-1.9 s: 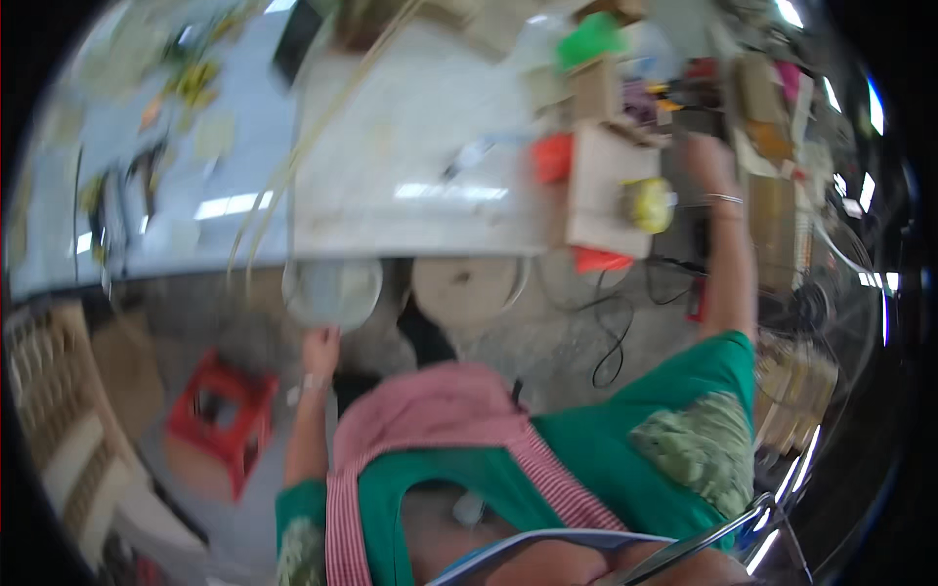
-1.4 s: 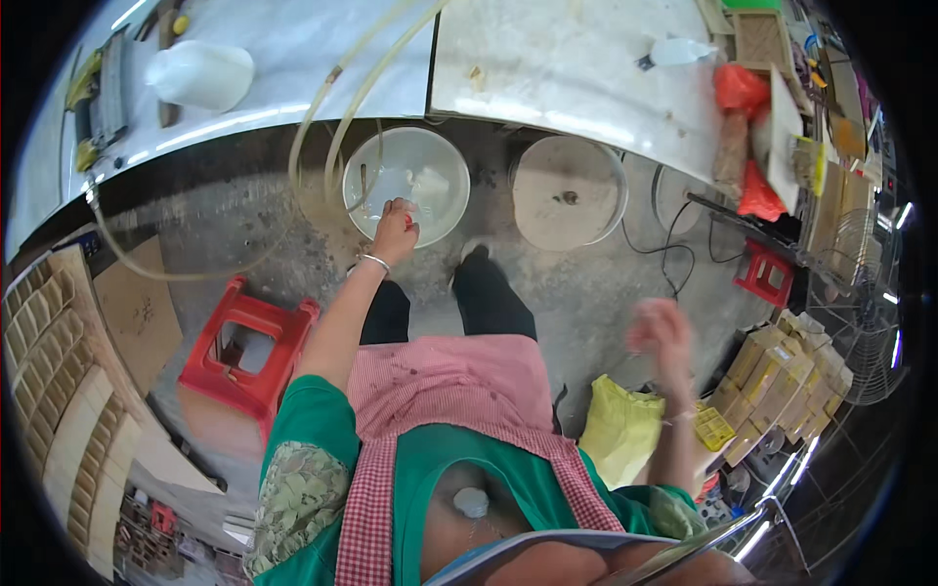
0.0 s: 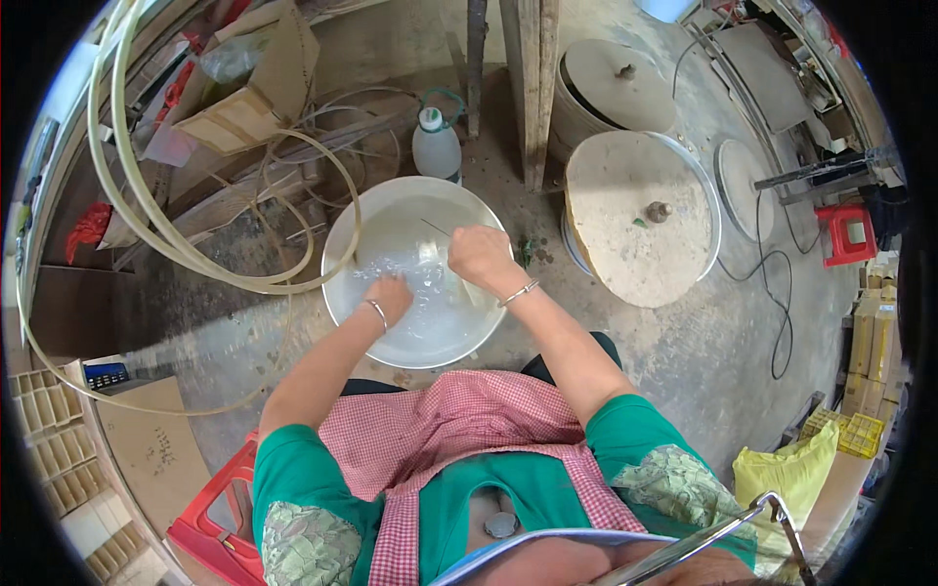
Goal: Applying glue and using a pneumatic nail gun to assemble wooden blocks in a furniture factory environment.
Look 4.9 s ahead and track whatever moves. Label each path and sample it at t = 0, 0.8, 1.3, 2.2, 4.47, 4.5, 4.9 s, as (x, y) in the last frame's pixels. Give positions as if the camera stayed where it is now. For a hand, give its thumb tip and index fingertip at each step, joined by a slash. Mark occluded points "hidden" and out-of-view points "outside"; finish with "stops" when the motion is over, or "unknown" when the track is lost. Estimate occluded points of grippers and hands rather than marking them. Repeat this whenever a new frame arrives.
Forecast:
thin metal rod: (437, 229) (436, 237) (431, 243) hidden (439, 259) (433, 262) (418, 266)
red nozzle cap: hidden (398, 227) (406, 228) (434, 235) (445, 228) (434, 232) (415, 232)
left hand: (394, 297)/(393, 293) (391, 206)/(402, 221) (393, 214)/(400, 208) (421, 221)/(427, 218) (426, 221)/(434, 220) (421, 220)/(429, 219) (403, 221)/(411, 217)
right hand: (459, 245)/(460, 252) (463, 248)/(472, 252) (460, 255)/(468, 258) (449, 253)/(450, 254) (453, 272)/(461, 272) (450, 277)/(457, 278) (439, 297)/(442, 295)

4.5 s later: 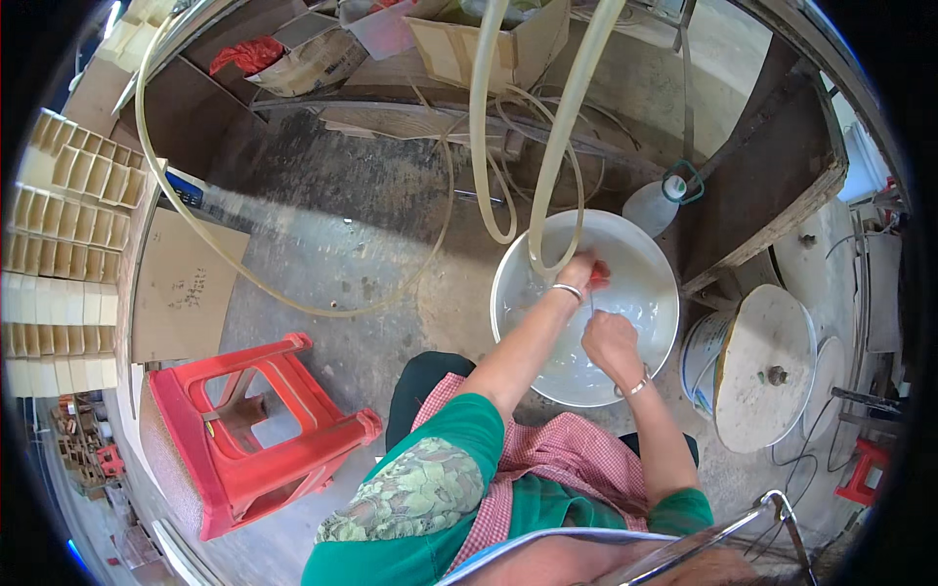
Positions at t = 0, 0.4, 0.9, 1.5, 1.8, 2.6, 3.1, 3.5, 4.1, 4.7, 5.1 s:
thin metal rod: (592, 300) (584, 297) (599, 292) (616, 286) (611, 297) (619, 300) (625, 303) (606, 241) (830, 285) hidden hidden
red nozzle cap: (598, 272) (581, 261) (603, 278) (591, 294) (593, 289) (573, 305) (550, 249) (581, 314) (568, 306) stops
white cotton glove: (586, 325) (586, 325) (586, 325) (586, 325) (588, 319) (594, 301) (565, 283) (601, 303) (594, 339) (578, 320) (576, 318)
left hand: (593, 254)/(601, 258) (578, 246)/(586, 246) (605, 254)/(607, 252) (592, 270)/(597, 273) (613, 274)/(611, 274) (609, 289)/(604, 296) (575, 258)/(569, 253) (601, 268)/(612, 273) (599, 303)/(601, 305) (589, 314)/(573, 297) (581, 322)/(584, 291)
right hand: (599, 323)/(603, 327) (586, 336)/(588, 336) (602, 322)/(602, 322) (619, 320)/(618, 323) (614, 322)/(613, 331) (613, 320)/(615, 318) (626, 343)/(623, 350) (623, 294)/(624, 290) (651, 328)/(648, 317) unknown

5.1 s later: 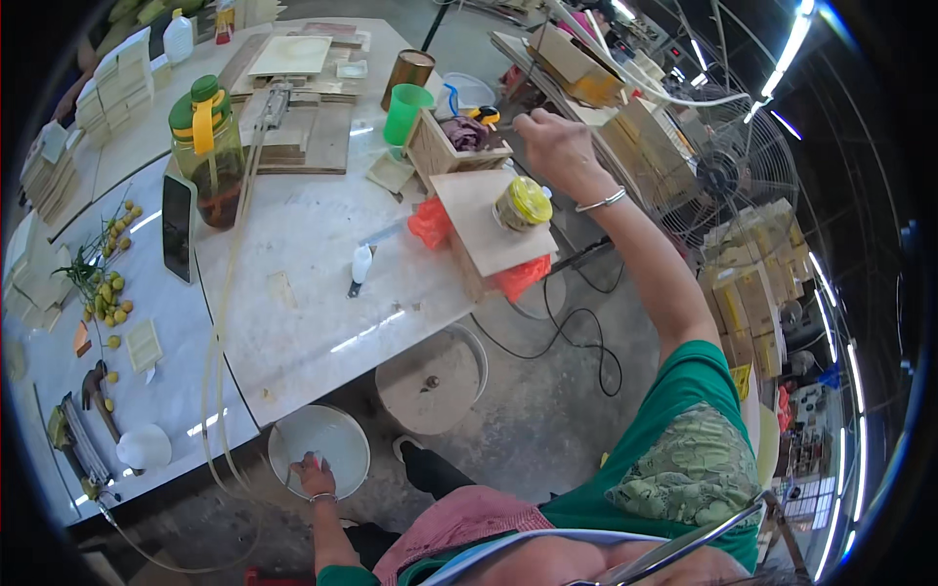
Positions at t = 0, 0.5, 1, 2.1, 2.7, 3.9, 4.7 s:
thin metal rod: (509, 243) (501, 134) hidden hidden hidden hidden hidden
red nozzle cap: (311, 460) (302, 469) (307, 480) (349, 495) (363, 502) (363, 572) (320, 572)
white cotton glove: (318, 463) (314, 469) (324, 465) (341, 473) (360, 478) (345, 549) (304, 551)
round wooden lid with knob: (429, 382) (429, 382) (429, 382) (429, 382) (435, 376) (323, 446) (301, 476)
left hand: (322, 462)/(309, 452) (315, 471)/(300, 458) (312, 463)/(303, 466) (347, 483)/(330, 475) (354, 484)/(361, 489) (351, 556)/(358, 559) (324, 565)/(329, 565)
right hand: (529, 133)/(526, 128) (515, 113)/(506, 109) (375, 450)/(351, 432) (327, 447)/(330, 455) (435, 382)/(444, 367) (336, 448)/(335, 436) (305, 558)/(310, 555)

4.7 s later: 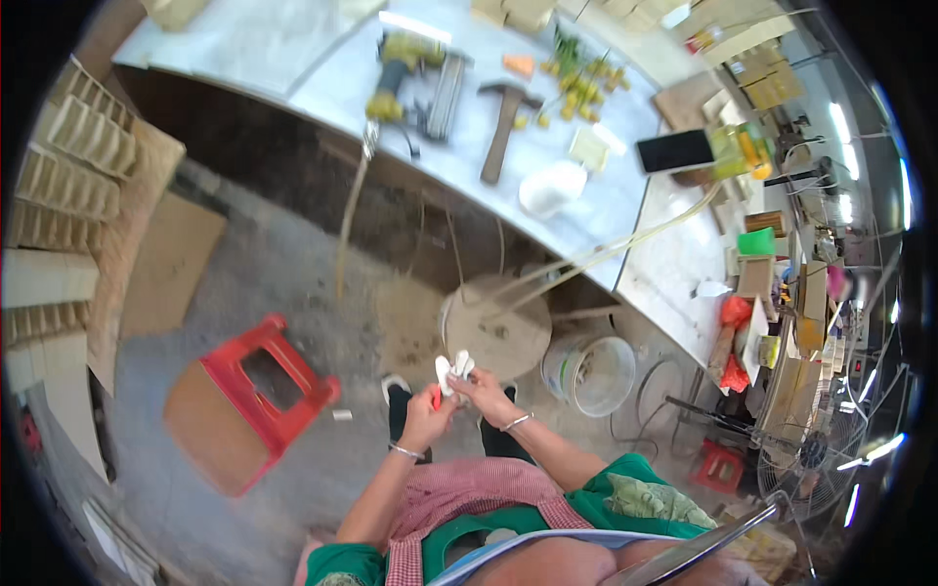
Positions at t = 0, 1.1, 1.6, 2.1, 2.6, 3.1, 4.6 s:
red nozzle cap: (437, 397) (263, 238) (229, 200) (178, 150) (234, 87) (616, 214) outside
white cotton glove: (453, 371) (474, 54) outside (211, 27) stops
white plastic glue bottle: (553, 189) (553, 189) (553, 189) (553, 189) (553, 189) (547, 181) outside
left hand: (455, 396)/(450, 400) (270, 238)/(275, 225) (227, 183)/(236, 185) (174, 142)/(180, 143) (224, 85)/(230, 94) (519, 200)/(551, 153) (258, 2)/outside
right hand: (450, 377)/(445, 378) (463, 46)/(468, 50) outside (196, 54)/(218, 38) (220, 97)/(244, 96) (610, 211)/(615, 207) outside

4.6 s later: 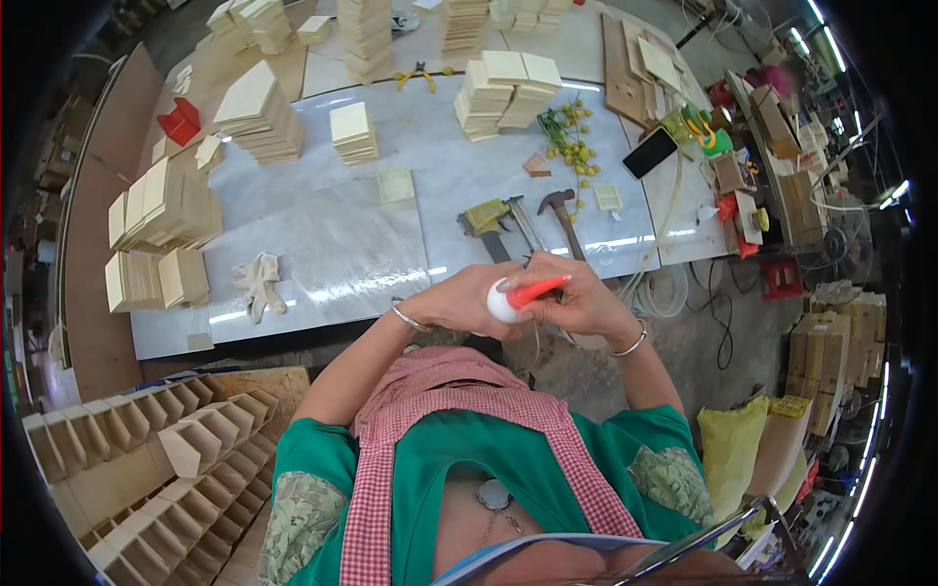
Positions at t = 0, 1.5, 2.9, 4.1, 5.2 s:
red nozzle cap: (533, 292) (389, 243) (350, 225) (457, 173) (468, 161)
white cotton glove: (259, 286) (259, 286) (290, 244) (342, 261) (312, 181)
white plastic glue bottle: (503, 300) (382, 257) hidden (441, 176) (461, 178)
left hand: (512, 330)/(538, 284) (410, 261)/(397, 235) (305, 248)/(299, 221) (340, 244)/(348, 244) (311, 172)/(324, 166)
right hand: (523, 313)/(511, 279) (387, 259)/(393, 245) (328, 233)/(328, 225) (452, 174)/(456, 175) (315, 248)/(315, 220)

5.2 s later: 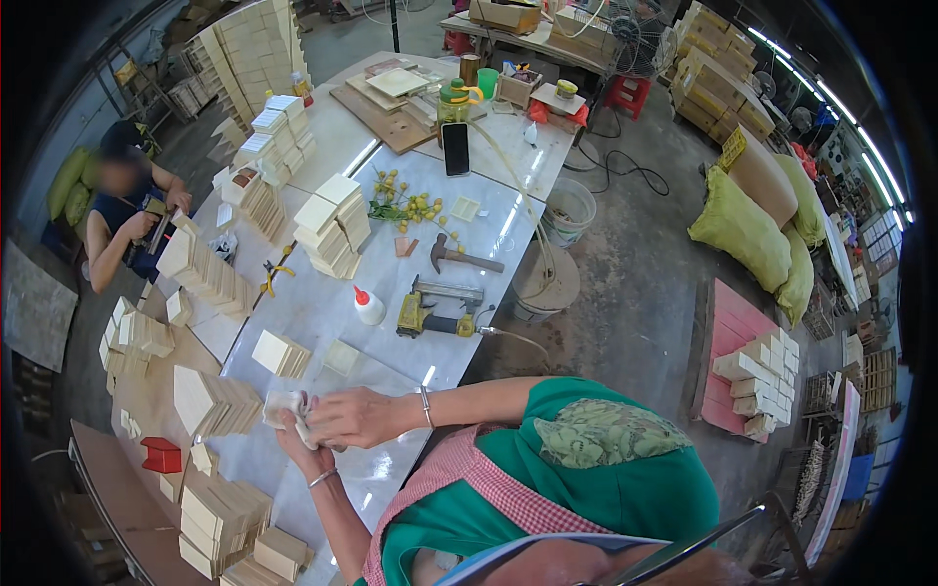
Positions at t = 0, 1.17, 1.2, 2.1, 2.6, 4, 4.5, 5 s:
white cotton glove: (290, 413) (331, 435) (332, 435) (311, 506) (333, 514) stops
red plastic stool: hidden hidden hidden hidden (522, 522) (526, 475) hidden hidden
left hand: (283, 408)/(286, 397) (329, 421)/(343, 416) (326, 423)/(340, 416) (329, 523)/(309, 516) (404, 526)/(389, 533) (546, 442)/(545, 444) (511, 464)/(513, 463) (419, 491)/(419, 486)
right hand: (338, 448)/(319, 433) (323, 412)/(318, 420) (324, 413)/(317, 419) (408, 456)/(393, 451) (487, 344)/(480, 343) (550, 292)/(547, 289) (528, 322)/(530, 320) (525, 347)/(524, 345)

